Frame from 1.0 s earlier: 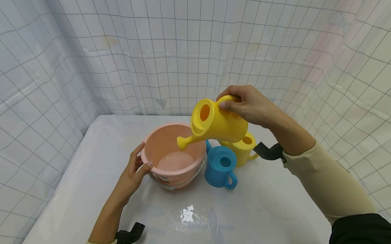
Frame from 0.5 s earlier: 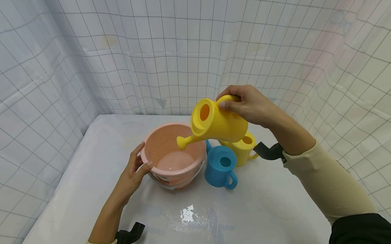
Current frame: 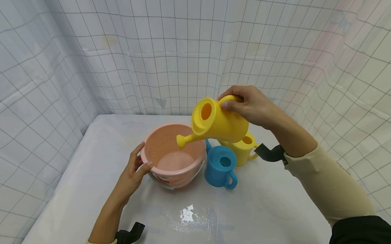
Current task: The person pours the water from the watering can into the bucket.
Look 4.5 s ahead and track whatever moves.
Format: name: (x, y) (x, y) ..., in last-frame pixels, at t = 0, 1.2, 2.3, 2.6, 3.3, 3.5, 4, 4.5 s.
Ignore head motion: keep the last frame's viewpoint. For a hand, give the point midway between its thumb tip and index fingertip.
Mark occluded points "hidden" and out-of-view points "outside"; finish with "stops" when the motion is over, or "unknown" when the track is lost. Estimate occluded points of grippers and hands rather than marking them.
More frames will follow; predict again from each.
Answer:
large yellow watering can: (221, 123) (226, 127) (228, 132) (229, 139) (231, 159) (231, 162) (227, 178) (223, 192)
right hand: (214, 104) (227, 107) (239, 118) (242, 125) (247, 147) (248, 153) (245, 169) (241, 183)

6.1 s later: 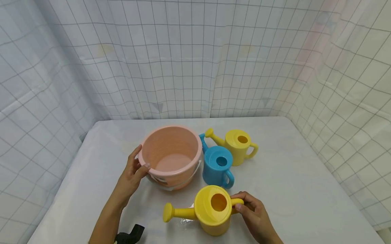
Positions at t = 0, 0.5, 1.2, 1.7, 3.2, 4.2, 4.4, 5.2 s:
blue watering can: (218, 166) (218, 166) (218, 166) (218, 166) (217, 167) (218, 165) (219, 165) (227, 168)
right hand: (226, 200) (224, 202) (232, 189) (230, 180) (222, 175) (224, 171) (225, 171) (234, 170)

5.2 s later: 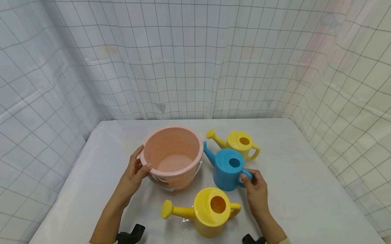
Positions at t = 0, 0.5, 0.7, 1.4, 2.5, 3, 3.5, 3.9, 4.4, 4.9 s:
blue watering can: (229, 169) (232, 171) (232, 171) (241, 167) (247, 152) (237, 148) (227, 144) (222, 140) (219, 138) (217, 133)
right hand: (236, 171) (240, 170) (241, 170) (251, 165) (260, 149) (250, 142) (239, 134) (232, 129) (225, 126) (222, 119)

